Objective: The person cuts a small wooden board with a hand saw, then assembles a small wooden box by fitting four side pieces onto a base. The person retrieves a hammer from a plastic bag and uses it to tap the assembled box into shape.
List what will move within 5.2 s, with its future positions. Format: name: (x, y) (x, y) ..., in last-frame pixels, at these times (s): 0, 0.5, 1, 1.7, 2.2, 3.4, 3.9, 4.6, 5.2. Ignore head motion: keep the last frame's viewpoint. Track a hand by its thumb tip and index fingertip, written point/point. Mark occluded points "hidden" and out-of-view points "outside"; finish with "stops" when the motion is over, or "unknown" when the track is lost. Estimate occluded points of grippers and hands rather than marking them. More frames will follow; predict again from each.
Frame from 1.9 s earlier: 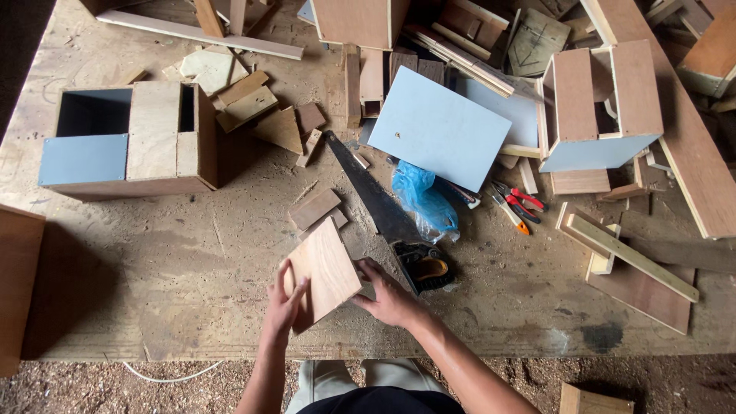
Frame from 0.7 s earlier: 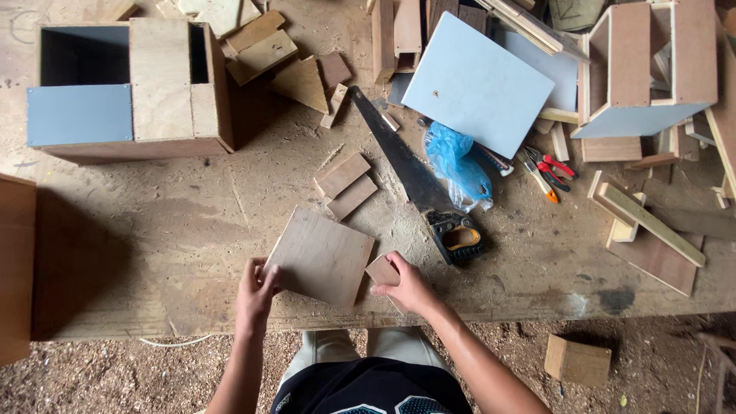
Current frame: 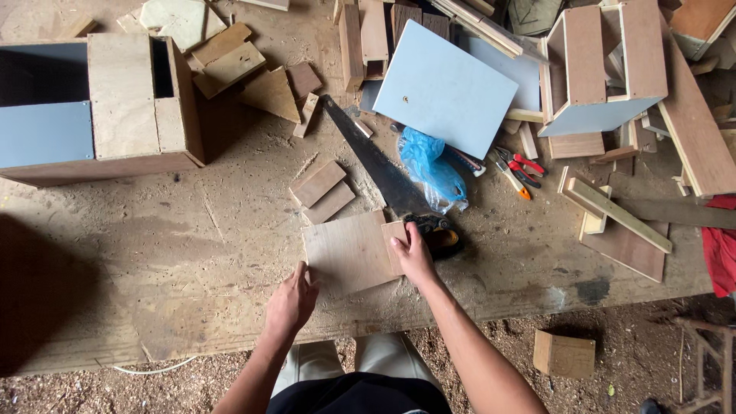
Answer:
small rectangular plywood side piece: (394, 245) (383, 244) (369, 242) (366, 236) (370, 239) (372, 243) (370, 246) stops
small rectangular plywood side piece: (329, 204) (329, 204) (324, 203) (289, 247) (305, 267) (312, 266) (307, 256) stops
left hand: (317, 281)/(304, 265) (309, 260)/(301, 267) (316, 221)/(309, 194) (300, 259)/(284, 256) (320, 281)/(294, 277) (327, 275)/(296, 268) (321, 266)/(291, 256) (306, 263)/(292, 261) (328, 291)/(301, 227)
right hand: (393, 236)/(402, 224) (384, 231)/(387, 225) (364, 245)/(377, 219) (361, 255)/(379, 216) (369, 256)/(380, 220) (367, 258)/(385, 223) (360, 258)/(383, 235) (369, 257)/(385, 224) (380, 284)/(356, 224)

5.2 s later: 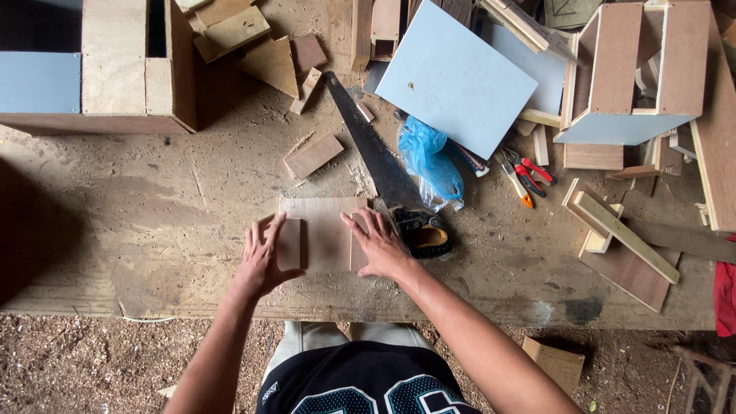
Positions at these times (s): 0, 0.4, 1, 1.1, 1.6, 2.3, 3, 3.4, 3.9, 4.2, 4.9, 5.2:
small rectangular plywood side piece: (360, 243) (361, 242) (389, 230) (382, 236) (364, 274) (367, 274) (364, 270) (322, 235) (279, 209) (246, 216) (247, 214) (247, 209)
small rectangular plywood side piece: (289, 244) (285, 246) (275, 237) (269, 232) (281, 273) (280, 283) (278, 274) (277, 242) (245, 216) (208, 212) (207, 205) (209, 214)
left hand: (305, 281)/(284, 211) (295, 284)/(285, 210) (282, 238)/(281, 222) (282, 237)/(282, 231) (283, 278)/(292, 265) (277, 278)/(296, 265) (291, 272)/(294, 266) (297, 246)/(297, 238) (274, 224)/(269, 209) (241, 217)/(225, 210) (259, 239)/(218, 198) (245, 234)/(225, 202)
right hand: (363, 280)/(343, 214) (356, 273)/(355, 213) (385, 234)/(388, 228) (378, 242)/(380, 238) (360, 283)/(354, 273) (364, 282)/(359, 275) (360, 278)/(359, 272) (327, 246)/(322, 227) (283, 230)/(290, 215) (318, 196)/(315, 171) (328, 183)/(327, 150) (331, 181)/(348, 152)

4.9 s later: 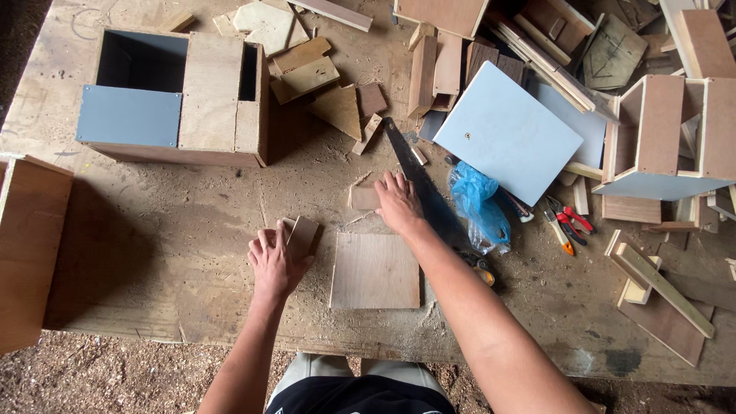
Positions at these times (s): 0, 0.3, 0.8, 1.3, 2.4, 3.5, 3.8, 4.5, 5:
small rectangular plywood side piece: (301, 238) (302, 233) (304, 236) (330, 258) (331, 262) (302, 251) (307, 252) (311, 254) (306, 261)
small rectangular plywood side piece: (368, 198) (379, 193) (401, 206) (413, 269) (411, 275) (370, 211) stops
left hand: (310, 262)/(277, 222) (298, 257)/(283, 226) (306, 264)/(287, 236) (333, 271)/(322, 257) (330, 275)/(325, 264) (302, 271)/(287, 246) (311, 282)/(296, 249) (307, 277)/(299, 252) (301, 270)/(291, 258)
right hand: (377, 214)/(379, 183) (379, 212)/(396, 186) (398, 219)/(410, 213) (409, 272)/(429, 263) (405, 278)/(426, 261) (409, 253)/(409, 244) (402, 287)/(411, 267) (399, 286)/(408, 275) (394, 295)/(403, 287)

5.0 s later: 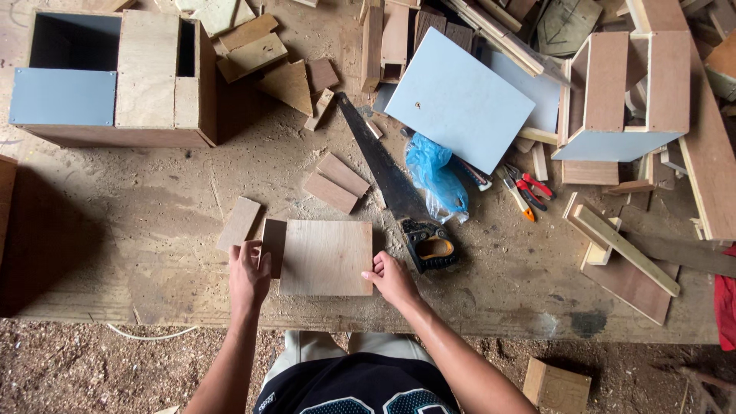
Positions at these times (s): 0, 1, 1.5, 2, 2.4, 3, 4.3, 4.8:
small rectangular plywood side piece: (273, 246) (268, 237) (267, 237) (261, 237) (266, 240) (293, 252) (294, 247) (300, 253)
hand saw with black and orange handle: (394, 187) (403, 183) (406, 195) (414, 198) (402, 198) stops
left hand: (267, 256)/(257, 244) (272, 253)/(246, 234) (272, 256)/(247, 236) (272, 261)/(239, 243) (278, 268)/(247, 254) (298, 272)/(288, 265) (300, 275)/(290, 265) (303, 284)/(294, 266)
right hand: (364, 275)/(373, 268) (415, 261)/(430, 253) (425, 264)/(437, 265) (427, 261)/(437, 265) (418, 267)/(430, 266) (417, 269)/(429, 264) (373, 255)/(373, 243) (369, 270)/(379, 256)

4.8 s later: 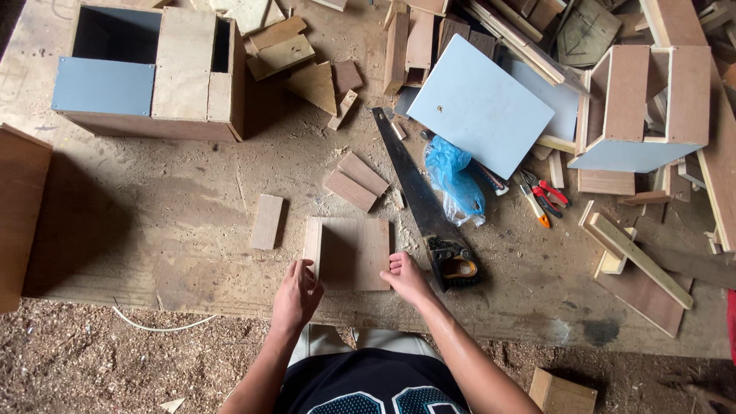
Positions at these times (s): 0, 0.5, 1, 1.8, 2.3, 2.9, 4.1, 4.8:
small rectangular plywood side piece: (350, 191) (350, 191) (350, 191) (348, 191) (347, 202) (344, 221) stops
left hand: (319, 282)/(311, 263) (322, 288)/(306, 254) (313, 281)/(312, 262) (312, 285)/(310, 263) (316, 276)/(298, 246) (326, 229)/(315, 221) (326, 238)/(317, 223) (327, 238)/(317, 221)
right hand: (383, 272)/(394, 258) (360, 274)/(367, 252) (335, 247)/(324, 220) (362, 219)/(363, 201) (362, 207)/(363, 203) (358, 228)/(359, 224) (358, 235)/(360, 229) (358, 236)/(359, 227)

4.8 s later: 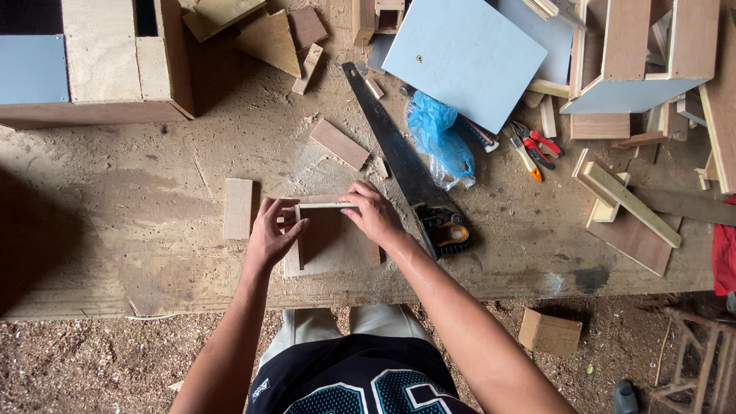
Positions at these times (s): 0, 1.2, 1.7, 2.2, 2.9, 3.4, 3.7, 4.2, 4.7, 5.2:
small rectangular plywood side piece: (299, 238) (289, 233) (311, 225) (311, 225) (311, 225) (311, 225) (311, 225) (311, 225) (311, 225) (294, 238)
small rectangular plywood side piece: (328, 206) (330, 207) (330, 207) (330, 207) (349, 203) (355, 203) (355, 202) (355, 203) (329, 203) (329, 203)
small rectangular plywood side piece: (339, 144) (333, 142) (399, 187) (368, 227) (364, 228) (365, 225) (365, 224) (364, 224) stops
left hand: (310, 221)/(297, 203) (309, 224)/(294, 202) (290, 215)/(285, 203) (304, 234)/(284, 208) (343, 219)/(344, 190) (351, 207)/(355, 189) (348, 204)/(354, 190) (347, 204)/(354, 191) (330, 187)/(319, 173) (290, 209)/(285, 204)
right hand: (344, 213)/(344, 203) (343, 166)/(351, 135) (402, 204)/(406, 202) (365, 246)/(375, 245) (363, 246)/(371, 236) (360, 247)/(371, 237) (360, 248)/(371, 237) (359, 250)/(369, 232) (359, 243)/(369, 213) (357, 235)/(367, 206)

